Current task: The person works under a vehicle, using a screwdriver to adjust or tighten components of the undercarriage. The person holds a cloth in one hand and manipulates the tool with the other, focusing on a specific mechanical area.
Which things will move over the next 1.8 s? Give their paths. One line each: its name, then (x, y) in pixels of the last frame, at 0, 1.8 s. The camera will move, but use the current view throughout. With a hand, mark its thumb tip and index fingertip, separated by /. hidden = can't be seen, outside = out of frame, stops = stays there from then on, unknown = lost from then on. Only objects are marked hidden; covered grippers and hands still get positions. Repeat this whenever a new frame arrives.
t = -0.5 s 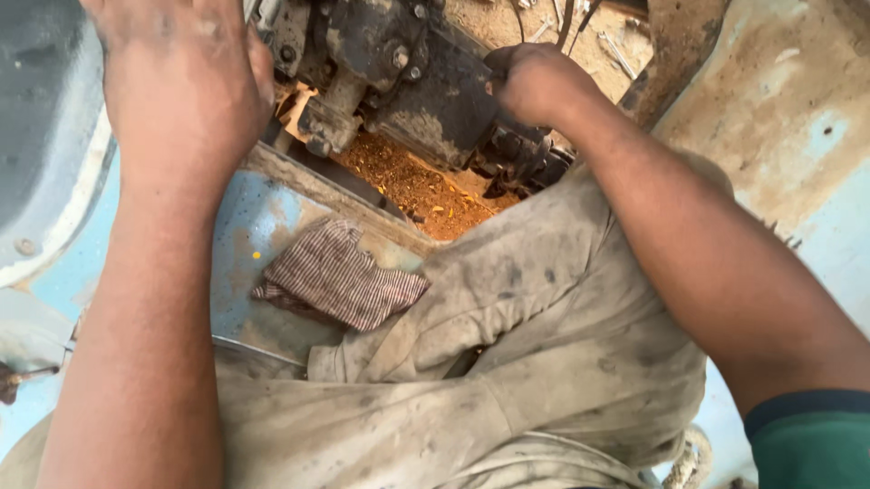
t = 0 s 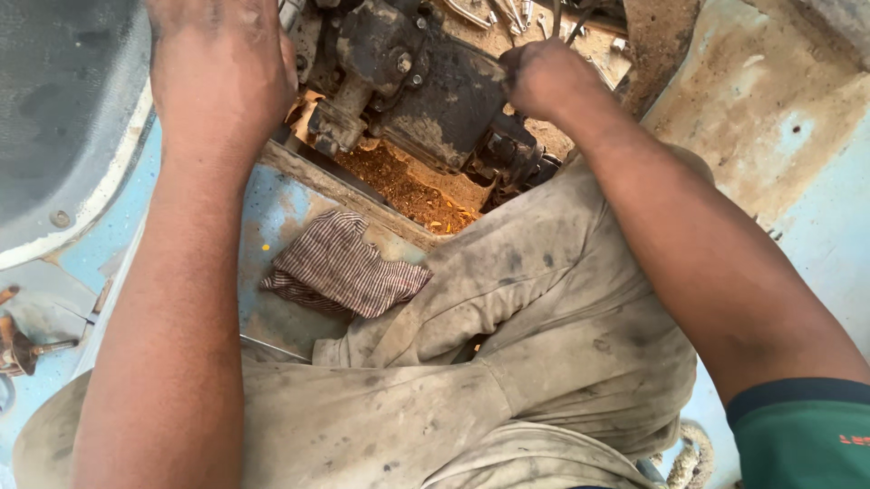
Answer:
right hand: (516, 88)/(504, 71) (522, 94)/(534, 84)

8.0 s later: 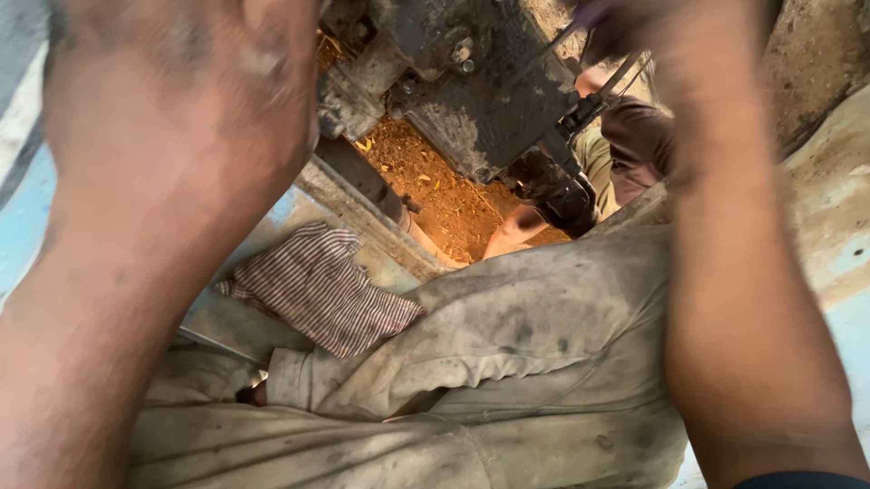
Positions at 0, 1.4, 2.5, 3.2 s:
purple-handled screwdriver: (576, 24) (546, 27) (557, 8) hidden
right hand: outside (527, 53)/(532, 44) (523, 54)/(530, 37) (549, 7)/(547, 8)

